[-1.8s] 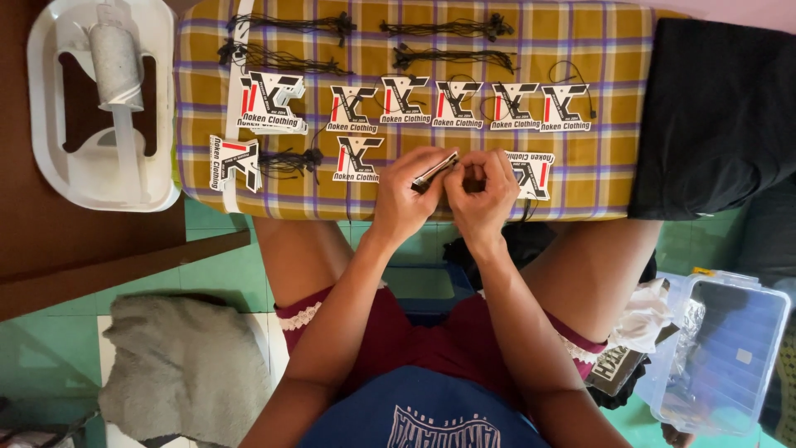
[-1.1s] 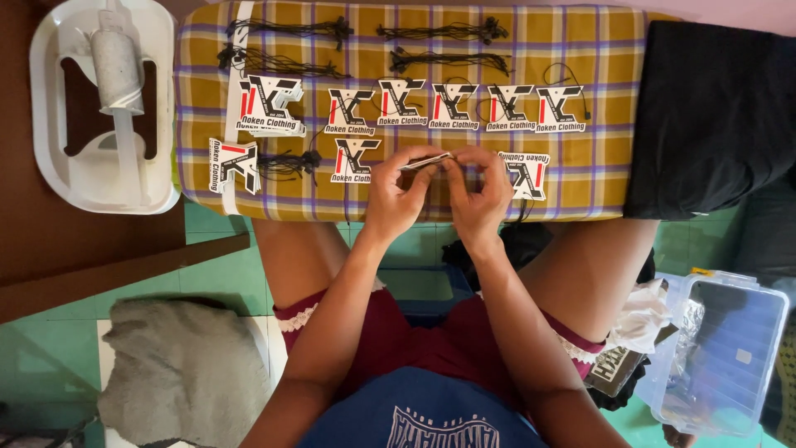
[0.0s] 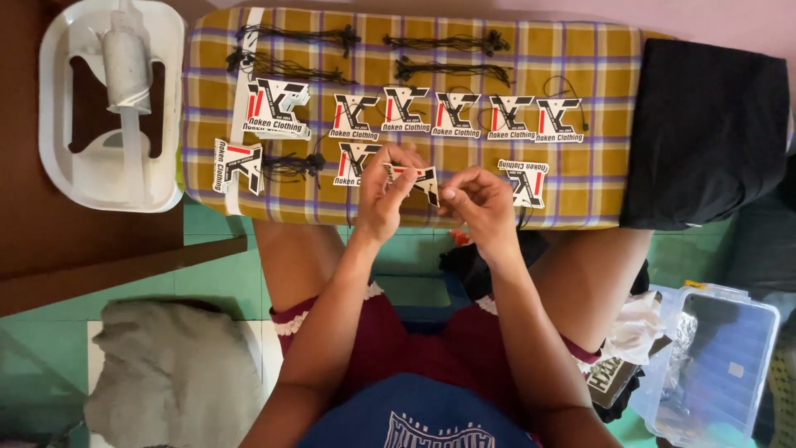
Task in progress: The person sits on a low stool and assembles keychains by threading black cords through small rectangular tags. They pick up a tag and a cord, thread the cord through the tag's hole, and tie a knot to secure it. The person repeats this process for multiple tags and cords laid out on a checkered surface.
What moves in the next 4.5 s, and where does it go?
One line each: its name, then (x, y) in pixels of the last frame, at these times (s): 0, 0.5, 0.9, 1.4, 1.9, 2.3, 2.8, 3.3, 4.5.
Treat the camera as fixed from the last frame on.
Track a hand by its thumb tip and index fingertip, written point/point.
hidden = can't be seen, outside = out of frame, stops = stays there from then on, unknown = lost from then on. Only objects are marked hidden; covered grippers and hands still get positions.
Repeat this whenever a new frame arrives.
Noken Clothing tag with black cord: (413, 182) (400, 165) (437, 179) (533, 183) (533, 182) (527, 181) stops
left hand: (414, 170)/(416, 175) (399, 160)/(400, 159) (451, 181)/(437, 149) (553, 186)/(555, 162) (547, 181)/(544, 163) (533, 182)/(528, 179) (511, 205)/(529, 185) stops
right hand: (443, 188)/(447, 188) (451, 196)/(458, 194) (459, 246)/(463, 243) (519, 248)/(522, 248) (521, 246)/(522, 248) (525, 243)/(533, 248) (506, 226)/(517, 233) (519, 245)/(519, 253) (524, 235)/(522, 255)

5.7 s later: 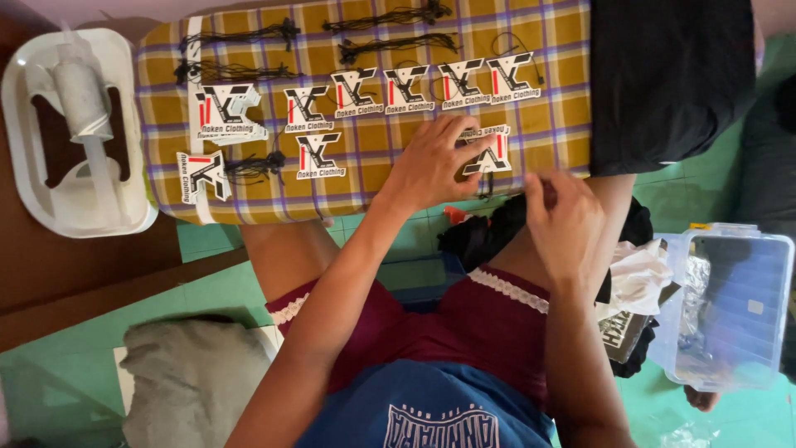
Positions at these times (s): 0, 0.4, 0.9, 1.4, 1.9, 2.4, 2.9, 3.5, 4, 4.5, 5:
Noken Clothing tag with black cord: (514, 77) (514, 77) (514, 77) (514, 77) (514, 77) (514, 77) (514, 77) (514, 77) (514, 79) (524, 80) (530, 68)
left hand: (477, 176)/(491, 143) (477, 177)/(490, 145) (474, 179)/(487, 108) (474, 179)/(486, 108) (473, 178)/(485, 110) (475, 179)/(484, 113) (475, 177)/(487, 150) (476, 178)/(482, 155) (484, 203)/(481, 142) (480, 180)/(478, 133) (454, 148)/(451, 128)
right hand: (527, 177)/(536, 183) (509, 143)/(507, 140) (474, 155)/(507, 150) (476, 155)/(506, 149) (478, 187)/(502, 181) (488, 185)/(496, 182) (490, 198)/(495, 195) (492, 214)/(509, 202) (508, 75)/(536, 41) (498, 90)/(531, 60) (507, 64)/(547, 41)

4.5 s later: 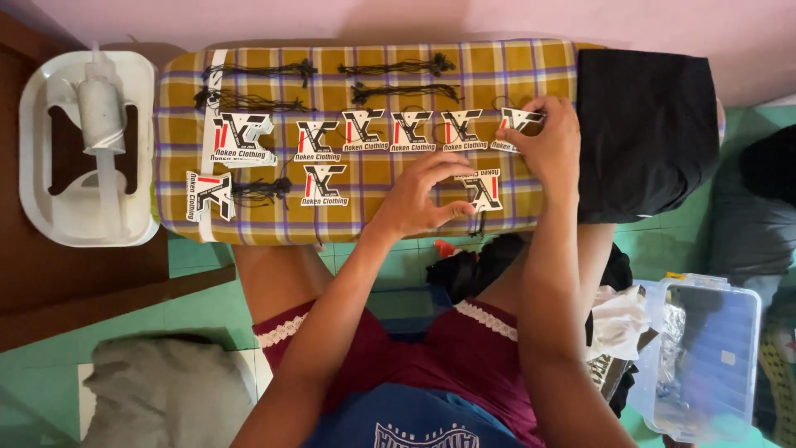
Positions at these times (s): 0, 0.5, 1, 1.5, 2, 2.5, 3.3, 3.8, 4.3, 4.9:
Noken Clothing tag with black cord: (519, 131) (524, 123) (368, 173) (372, 192) (365, 182) (372, 189) (375, 186) (386, 181) (383, 178) (394, 177)
left hand: (477, 218)/(476, 175) (454, 187)/(452, 169) (371, 163)/(382, 157) (374, 177)/(385, 175) (363, 167)/(380, 162) (375, 174)/(385, 172) (373, 171)/(382, 170) (389, 171)/(396, 168) (390, 177)/(395, 173) (401, 184)/(412, 172)
right hand: (495, 138)/(526, 114) (506, 117)/(542, 102) (416, 167)/(407, 152) (394, 185)/(383, 179) (394, 198)/(390, 190) (393, 195)/(385, 189) (429, 160)/(424, 150) (466, 153)/(474, 146) (411, 173)/(408, 165) (416, 172)/(421, 154)

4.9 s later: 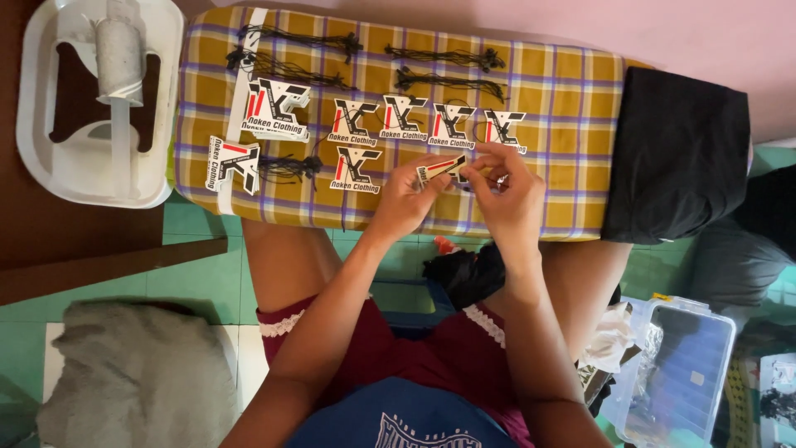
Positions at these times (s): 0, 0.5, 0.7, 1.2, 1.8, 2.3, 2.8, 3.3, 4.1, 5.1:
Noken Clothing tag with black cord: (443, 172) (441, 174) (438, 172) (428, 162) (457, 181) (529, 194) (521, 194) (520, 193) (517, 194) (514, 196)
left hand: (450, 180)/(464, 169) (446, 173)/(444, 159) (447, 175)/(444, 161) (428, 162)/(427, 149) (468, 185)/(461, 153) (538, 200)/(550, 173) (527, 195)/(527, 174) (522, 194)/(511, 194) (523, 193)/(510, 195) (353, 151)/(368, 172)
right hand: (465, 169)/(477, 152) (459, 181)/(460, 178) (452, 187)/(459, 182) (474, 189)/(475, 187) (494, 245)/(499, 238) (518, 264)/(520, 264) (510, 260)/(513, 258) (499, 240)/(522, 250) (505, 249)/(504, 260) (381, 227)/(375, 204)

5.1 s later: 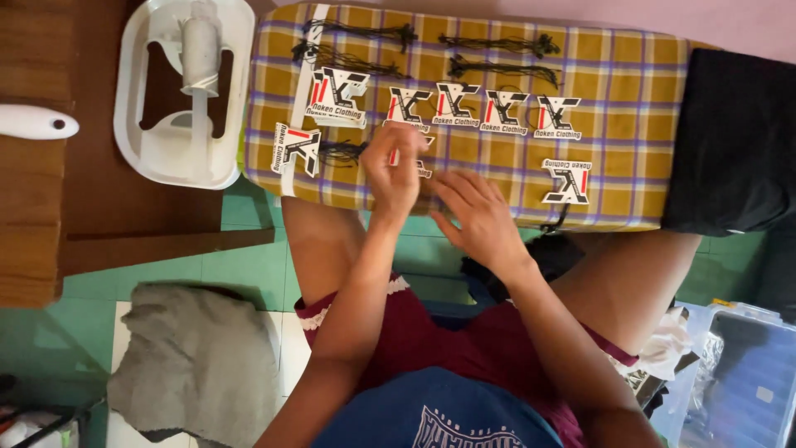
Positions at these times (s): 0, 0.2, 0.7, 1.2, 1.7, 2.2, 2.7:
Noken Clothing tag with black cord: (408, 156) (408, 155) (443, 175) (450, 186) (468, 166) (473, 163) (475, 167)
left hand: (413, 130)/(425, 150) (354, 141)/(397, 149) (405, 131)/(412, 147) (453, 190)/(440, 170) (474, 155)/(472, 130) (478, 152)/(475, 130) (480, 156)/(471, 138)
right hand: (433, 208)/(428, 185) (388, 208)/(391, 152) (434, 209)/(434, 183) (459, 208)/(457, 207) (492, 152)/(487, 149) (488, 145)/(490, 140) (493, 147)/(494, 143)

